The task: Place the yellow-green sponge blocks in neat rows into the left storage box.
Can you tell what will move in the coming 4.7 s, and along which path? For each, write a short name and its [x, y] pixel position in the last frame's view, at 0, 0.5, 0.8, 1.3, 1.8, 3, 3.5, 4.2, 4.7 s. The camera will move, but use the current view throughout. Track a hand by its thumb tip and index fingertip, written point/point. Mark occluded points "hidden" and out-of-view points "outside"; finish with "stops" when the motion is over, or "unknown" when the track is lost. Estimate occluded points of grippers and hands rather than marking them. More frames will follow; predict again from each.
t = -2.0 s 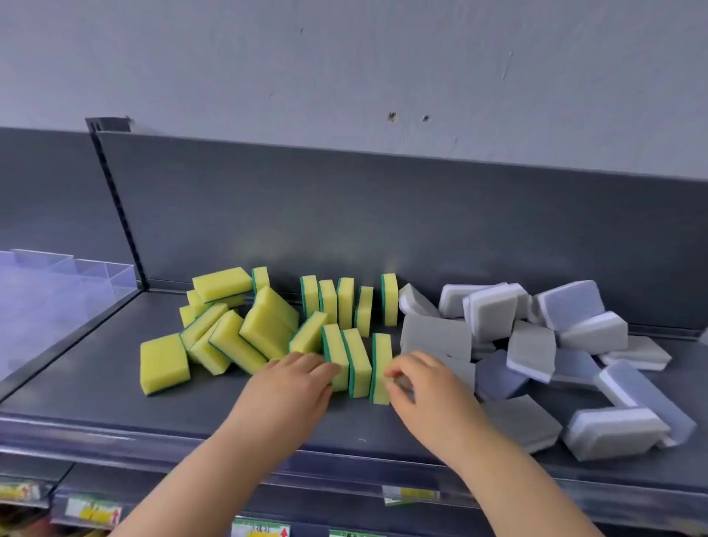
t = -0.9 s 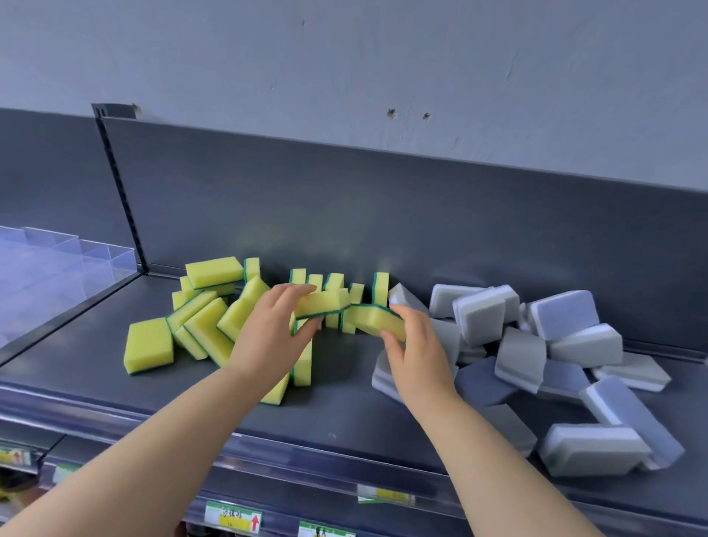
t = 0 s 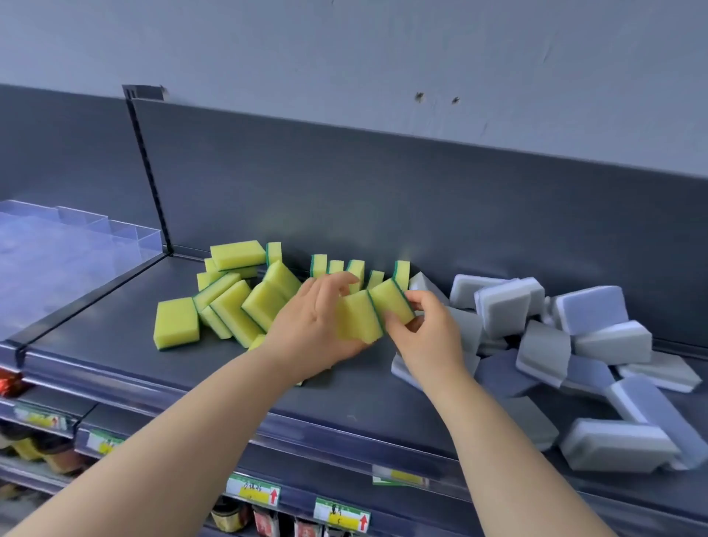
yellow-green sponge: [392, 302] [104, 274] outside outside outside outside outside outside outside
yellow-green sponge: [357, 318] [23, 292] outside outside outside outside outside outside outside
left hand: [370, 342]/[354, 284] [78, 315]/[48, 273] outside outside outside outside outside outside outside
right hand: [383, 311]/[396, 297] [123, 280]/[142, 249] outside outside outside outside/[0, 176] [9, 186]/[10, 191] [23, 187]/[13, 184] [6, 187]/[4, 188]

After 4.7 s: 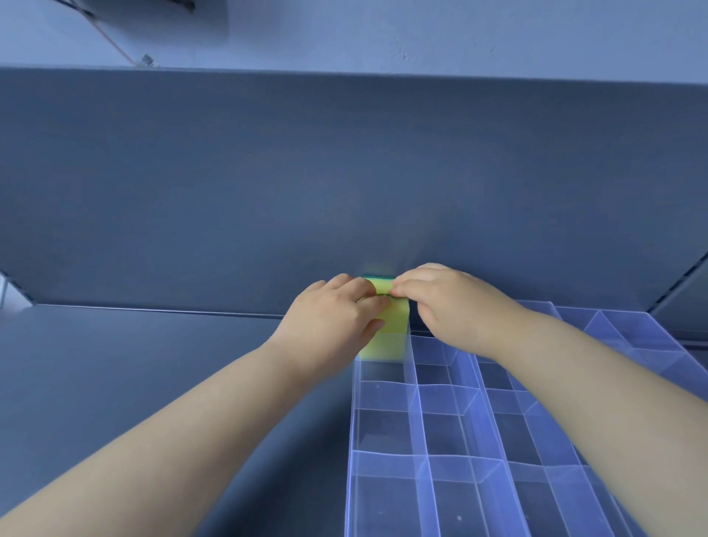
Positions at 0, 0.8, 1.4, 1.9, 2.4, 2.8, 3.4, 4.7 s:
left hand: [381, 319]/[379, 315] outside unknown
right hand: [426, 292]/[388, 287] outside unknown

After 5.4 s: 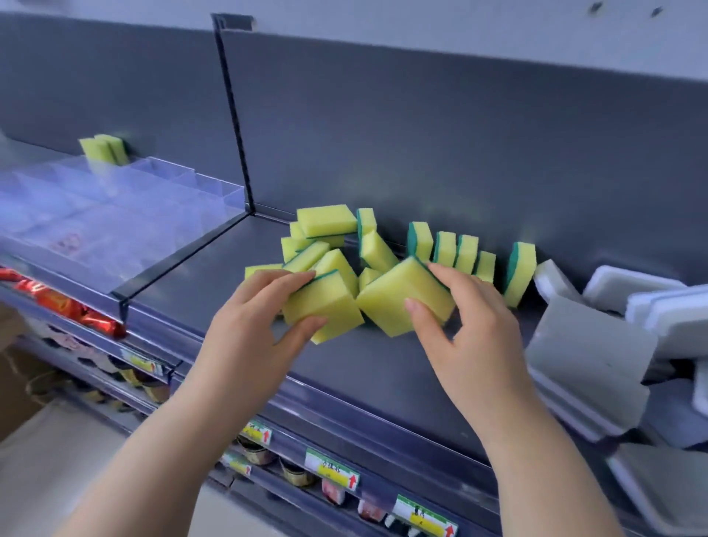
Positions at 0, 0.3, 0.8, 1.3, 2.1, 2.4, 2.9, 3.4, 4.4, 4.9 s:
yellow-green sponge: [405, 297] [94, 284] outside outside [49, 122] [67, 133] [86, 152] [79, 167] [104, 145] [94, 150]
yellow-green sponge: [324, 307] outside outside outside outside outside [2, 111] [14, 115] [38, 138] [65, 161]
left hand: [326, 321]/[315, 275] outside outside outside outside outside outside/[2, 93] [16, 117]/[9, 95] [35, 130]/[49, 132] [61, 161]/[68, 158]
right hand: [410, 297]/[425, 263] [49, 287]/[71, 235] outside outside [33, 108]/[43, 93] [54, 117]/[62, 105] [74, 141]/[81, 129] [78, 141]/[85, 146] [100, 146]/[97, 142] [97, 146]/[90, 140]

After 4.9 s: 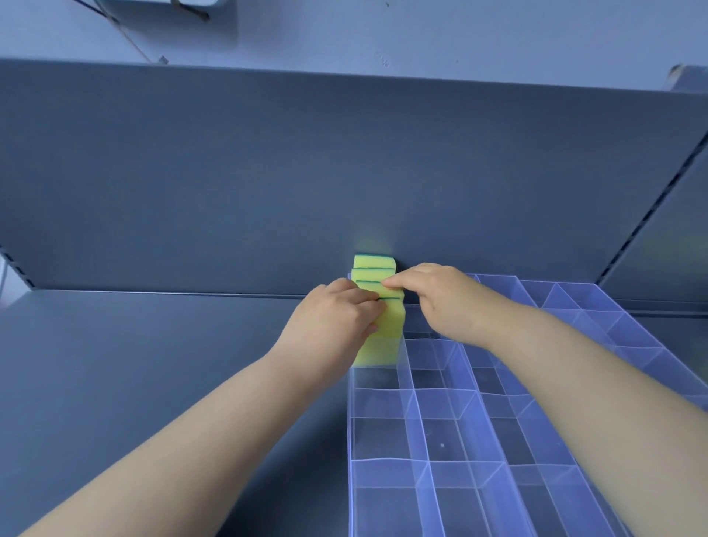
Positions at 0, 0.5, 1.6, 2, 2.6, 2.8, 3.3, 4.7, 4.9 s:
left hand: [367, 331]/[370, 322] [375, 324]/[377, 315] outside outside outside outside outside outside outside
right hand: [430, 289]/[381, 277] [399, 303]/[380, 285] outside outside outside outside outside outside outside

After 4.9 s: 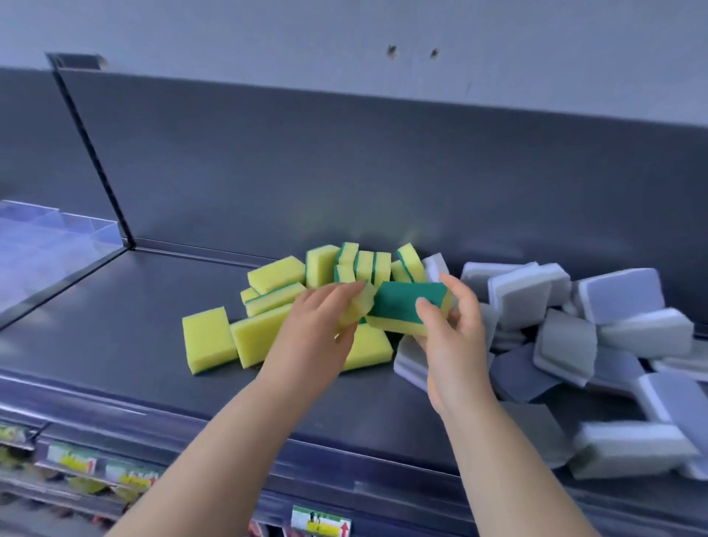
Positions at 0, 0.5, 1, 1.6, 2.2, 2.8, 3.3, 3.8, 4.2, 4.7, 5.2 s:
yellow-green sponge: [409, 308] [405, 331] [219, 316] outside outside outside outside outside outside outside outside
yellow-green sponge: [354, 304] [356, 313] [126, 328] outside outside outside outside outside outside outside outside
left hand: [348, 325]/[360, 280] [364, 326]/[363, 288] [98, 361]/[90, 304] outside outside outside outside outside outside outside outside
right hand: [414, 297]/[429, 268] [403, 363]/[401, 320] [224, 324]/[228, 285] outside outside outside outside outside outside outside outside

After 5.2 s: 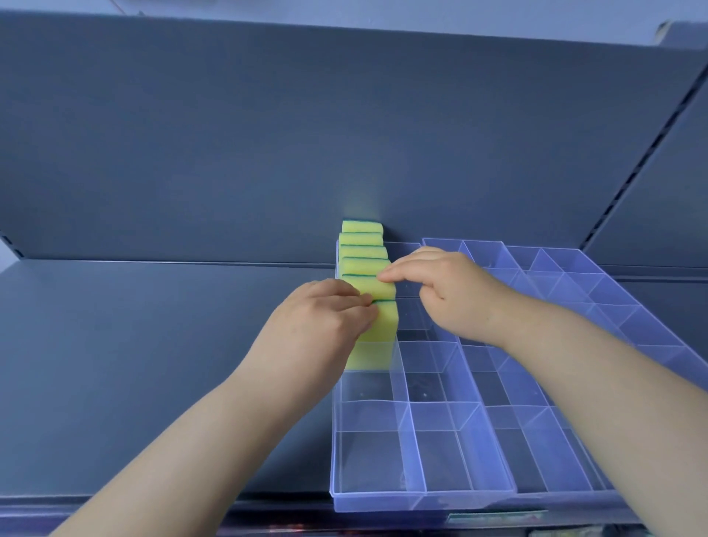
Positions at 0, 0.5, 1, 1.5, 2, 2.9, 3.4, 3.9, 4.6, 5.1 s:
left hand: [352, 325]/[364, 321] [399, 316]/[392, 301] outside outside outside outside outside outside outside outside
right hand: [432, 280]/[379, 271] [452, 293]/[415, 278] outside outside outside outside outside outside outside outside

